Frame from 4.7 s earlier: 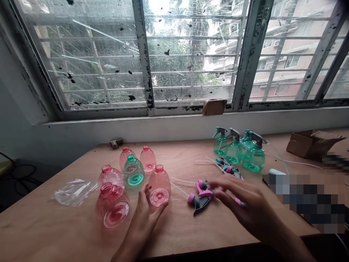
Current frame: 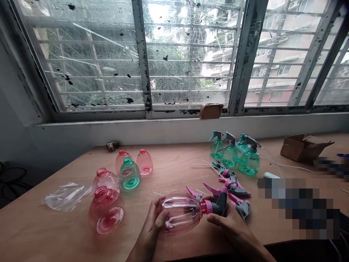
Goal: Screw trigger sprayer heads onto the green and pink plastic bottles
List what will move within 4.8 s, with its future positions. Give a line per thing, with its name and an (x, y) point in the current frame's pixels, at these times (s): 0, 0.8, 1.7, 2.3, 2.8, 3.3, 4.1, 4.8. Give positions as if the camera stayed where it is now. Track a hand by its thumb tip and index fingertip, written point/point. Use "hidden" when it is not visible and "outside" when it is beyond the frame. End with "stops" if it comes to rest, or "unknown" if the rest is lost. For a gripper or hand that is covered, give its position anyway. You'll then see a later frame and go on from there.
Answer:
translucent pink plastic bottle: (182, 212) (184, 215) (184, 218) (186, 223) (185, 222) (185, 219) (185, 218) (186, 223)
pink and grey trigger sprayer head: (218, 205) (224, 209) stops
left hand: (165, 207)/(166, 198) (166, 215)/(167, 198) (184, 246)/(169, 195) (171, 230)/(172, 196) (173, 230)/(172, 196) (173, 223)/(172, 198) (173, 227)/(171, 197) (176, 232)/(173, 197)
right hand: (205, 214)/(204, 199) (209, 210)/(208, 208) stops

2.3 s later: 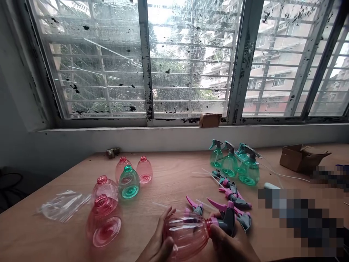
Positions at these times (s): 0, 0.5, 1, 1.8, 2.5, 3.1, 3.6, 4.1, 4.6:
left hand: (171, 243)/(172, 207) (174, 244)/(172, 207) (173, 235)/(172, 209) (173, 240)/(172, 207) (177, 246)/(173, 207) outside/(171, 207) outside/(172, 206) (175, 258)/(172, 207) (170, 238)/(171, 206)
right hand: (211, 222)/(209, 220) (211, 222)/(209, 220) (212, 220)/(210, 218) (210, 222)/(210, 220) (211, 221)/(211, 219) (210, 223)/(211, 221) (211, 222)/(210, 222) (211, 224)/(210, 222) (210, 226)/(209, 227)

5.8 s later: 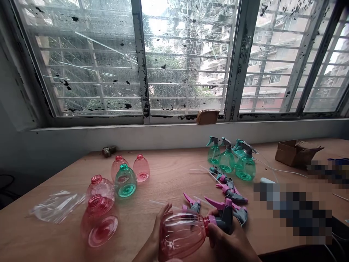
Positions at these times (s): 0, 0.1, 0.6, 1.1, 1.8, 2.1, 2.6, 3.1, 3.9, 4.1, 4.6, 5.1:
left hand: outside/(170, 205) (171, 244)/(171, 206) (171, 240)/(169, 206) (170, 234)/(166, 203) (182, 261)/(169, 205) (172, 240)/(169, 206) (171, 238)/(168, 205) (172, 241)/(169, 206) (170, 240)/(169, 204) (177, 250)/(168, 205) (179, 254)/(172, 207) (180, 258)/(169, 205)

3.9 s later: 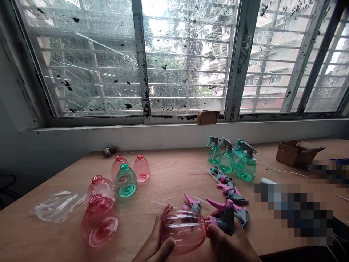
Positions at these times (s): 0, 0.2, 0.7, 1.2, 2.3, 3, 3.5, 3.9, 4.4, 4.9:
left hand: (170, 241)/(169, 205) (178, 251)/(168, 205) (180, 255)/(173, 208) (181, 259)/(169, 206) (176, 255)/(169, 205) (176, 241)/(174, 210) (179, 246)/(171, 206) (170, 235)/(171, 209) (170, 234)/(172, 203) (175, 245)/(173, 204)

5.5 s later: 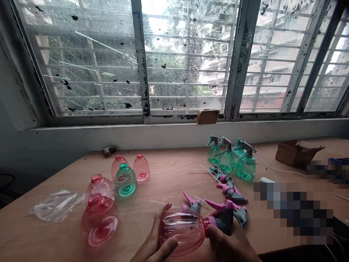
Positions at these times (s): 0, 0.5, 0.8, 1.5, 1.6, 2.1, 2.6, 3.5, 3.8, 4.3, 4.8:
left hand: (173, 238)/(171, 204) (173, 240)/(167, 203) (172, 243)/(168, 204) (167, 236)/(169, 205) (168, 234)/(169, 205) (167, 234)/(172, 206) (174, 243)/(170, 205) (176, 256)/(170, 206) (174, 247)/(171, 206) (171, 238)/(170, 205) (166, 231)/(169, 206)

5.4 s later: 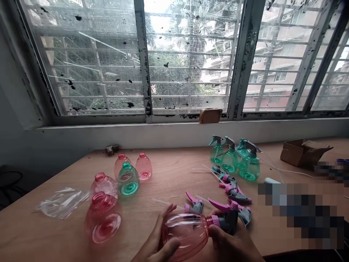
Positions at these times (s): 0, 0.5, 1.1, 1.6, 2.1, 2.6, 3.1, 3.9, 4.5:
left hand: (176, 239)/(174, 206) (171, 233)/(171, 203) (172, 235)/(171, 204) (174, 235)/(173, 205) (175, 233)/(174, 207) (176, 236)/(173, 206) (173, 232)/(171, 205) (180, 252)/(171, 203) (178, 256)/(171, 205)
right hand: (209, 223)/(208, 225) (209, 224)/(209, 224) (209, 225)/(208, 229) (209, 225)/(209, 232) (211, 226)/(206, 223) (210, 226)/(207, 234) (210, 225)/(206, 229) stops

